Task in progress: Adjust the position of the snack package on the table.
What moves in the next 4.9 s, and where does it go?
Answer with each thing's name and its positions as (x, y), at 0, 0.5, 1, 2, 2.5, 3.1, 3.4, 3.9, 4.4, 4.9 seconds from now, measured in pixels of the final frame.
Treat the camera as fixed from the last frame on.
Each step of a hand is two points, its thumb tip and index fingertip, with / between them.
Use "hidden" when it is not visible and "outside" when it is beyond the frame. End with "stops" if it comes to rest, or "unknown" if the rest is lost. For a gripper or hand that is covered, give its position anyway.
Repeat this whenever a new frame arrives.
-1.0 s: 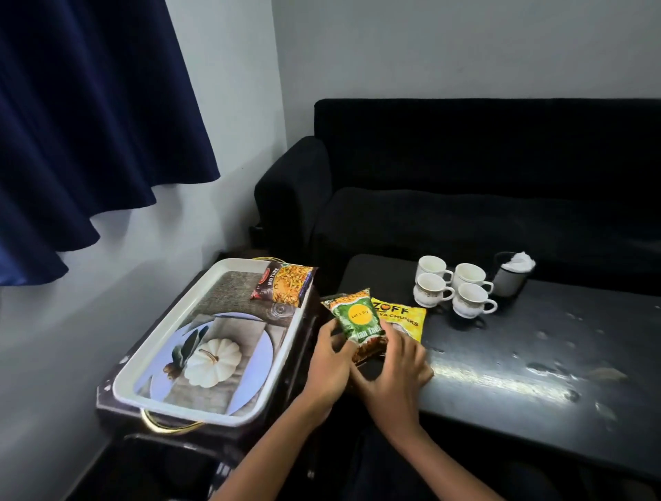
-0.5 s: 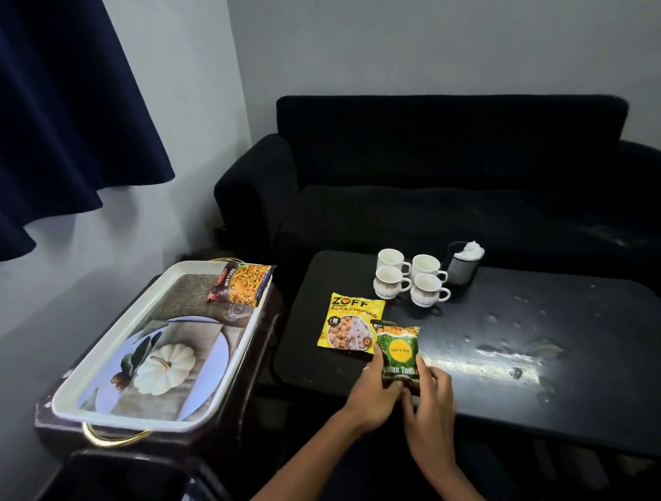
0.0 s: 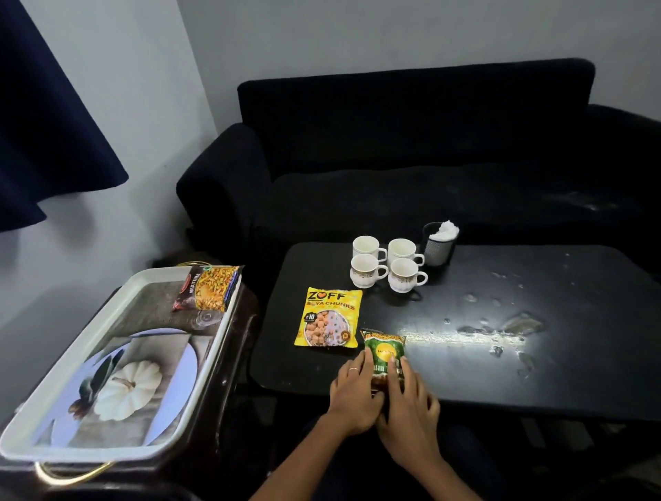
green snack packet: (384, 356) (387, 327) (380, 317) stops
brown Mixture snack packet: (208, 288) (208, 288) (208, 288) (208, 288) (203, 290) (197, 299) (217, 284) (293, 294) (380, 316) (450, 335)
left hand: (382, 389)/(367, 344) (350, 345)/(338, 317) (349, 347)/(340, 318) (207, 329)/(183, 323) (209, 328)/(183, 322) (208, 330)/(183, 323) (207, 327)/(182, 316) (270, 293)/(286, 295) (352, 296)/(365, 305) (425, 300)/(436, 317)
right hand: (376, 396)/(393, 353) (369, 358)/(398, 321) (366, 345)/(388, 307) (228, 320)/(227, 296) (208, 316)/(214, 265) (201, 313)/(197, 278) (214, 308)/(226, 272) (276, 323)/(303, 286) (395, 332)/(401, 321) (470, 353)/(480, 347)

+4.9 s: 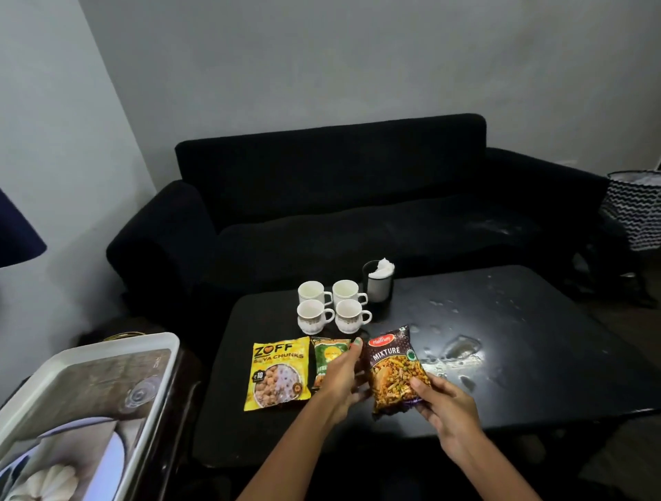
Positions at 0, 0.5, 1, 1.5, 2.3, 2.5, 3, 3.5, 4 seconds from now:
brown Mixture snack packet: (393, 371) (405, 387) (401, 378) (384, 360) (377, 355) stops
left hand: (362, 341)/(375, 356) (395, 408)/(388, 402) (365, 380)/(371, 366) (345, 385)/(331, 348) (334, 389)/(319, 351) (326, 395)/(310, 358) (338, 411)/(321, 372) (337, 413)/(330, 380) (336, 389)/(318, 355)
right hand: (410, 388)/(419, 379) (422, 400)/(429, 397) (405, 388)/(408, 373) (377, 387)/(379, 352) (373, 391)/(372, 350) (362, 400)/(362, 357) (354, 415)/(359, 373) (346, 410)/(349, 377) (358, 399)/(357, 358)

